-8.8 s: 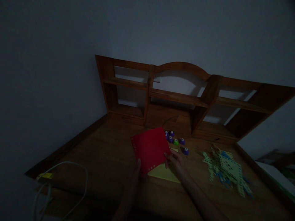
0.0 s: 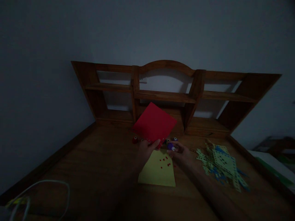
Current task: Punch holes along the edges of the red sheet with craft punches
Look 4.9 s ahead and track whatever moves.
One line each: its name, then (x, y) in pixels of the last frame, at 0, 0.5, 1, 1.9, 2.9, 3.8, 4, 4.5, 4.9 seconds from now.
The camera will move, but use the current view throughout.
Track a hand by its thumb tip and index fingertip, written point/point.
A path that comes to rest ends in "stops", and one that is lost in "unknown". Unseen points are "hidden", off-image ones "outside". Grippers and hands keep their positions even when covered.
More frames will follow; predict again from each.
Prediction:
red paper sheet: (154, 124) (151, 124) (162, 127) (165, 128) (166, 128) (165, 128) (165, 128) (167, 130) (167, 130)
left hand: (159, 141)/(159, 145) (159, 141)/(159, 145) (161, 144)/(159, 149) (163, 147)/(161, 150) (164, 147)/(163, 149) (164, 147)/(162, 150) (164, 147)/(163, 149) (165, 149)/(164, 150) (165, 150)/(163, 152)
right hand: (168, 153)/(169, 144) (170, 156)/(171, 147) (169, 156)/(172, 148) (169, 156)/(171, 149) (169, 156)/(171, 149) (169, 156)/(171, 149) (169, 156)/(171, 150) stops

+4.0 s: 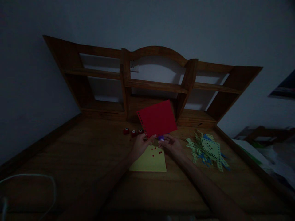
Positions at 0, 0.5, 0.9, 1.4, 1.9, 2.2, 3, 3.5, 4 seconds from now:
red paper sheet: (157, 118) (159, 120) (159, 121) (159, 122) (159, 122) (159, 122) (159, 123) (157, 130) (155, 128)
left hand: (155, 135)/(155, 137) (156, 137)/(155, 138) (156, 138)/(155, 140) (157, 139)/(158, 138) (157, 139)/(157, 139) (156, 139)/(157, 139) (159, 140)/(157, 144) (158, 138)/(160, 133) (156, 137)/(158, 134)
right hand: (160, 143)/(162, 138) (161, 140)/(162, 139) (163, 139)/(163, 140) (162, 140)/(162, 140) (163, 140)/(163, 139) (162, 140)/(163, 140) (163, 139)/(165, 143) (163, 139)/(165, 145) (161, 142)/(161, 143)

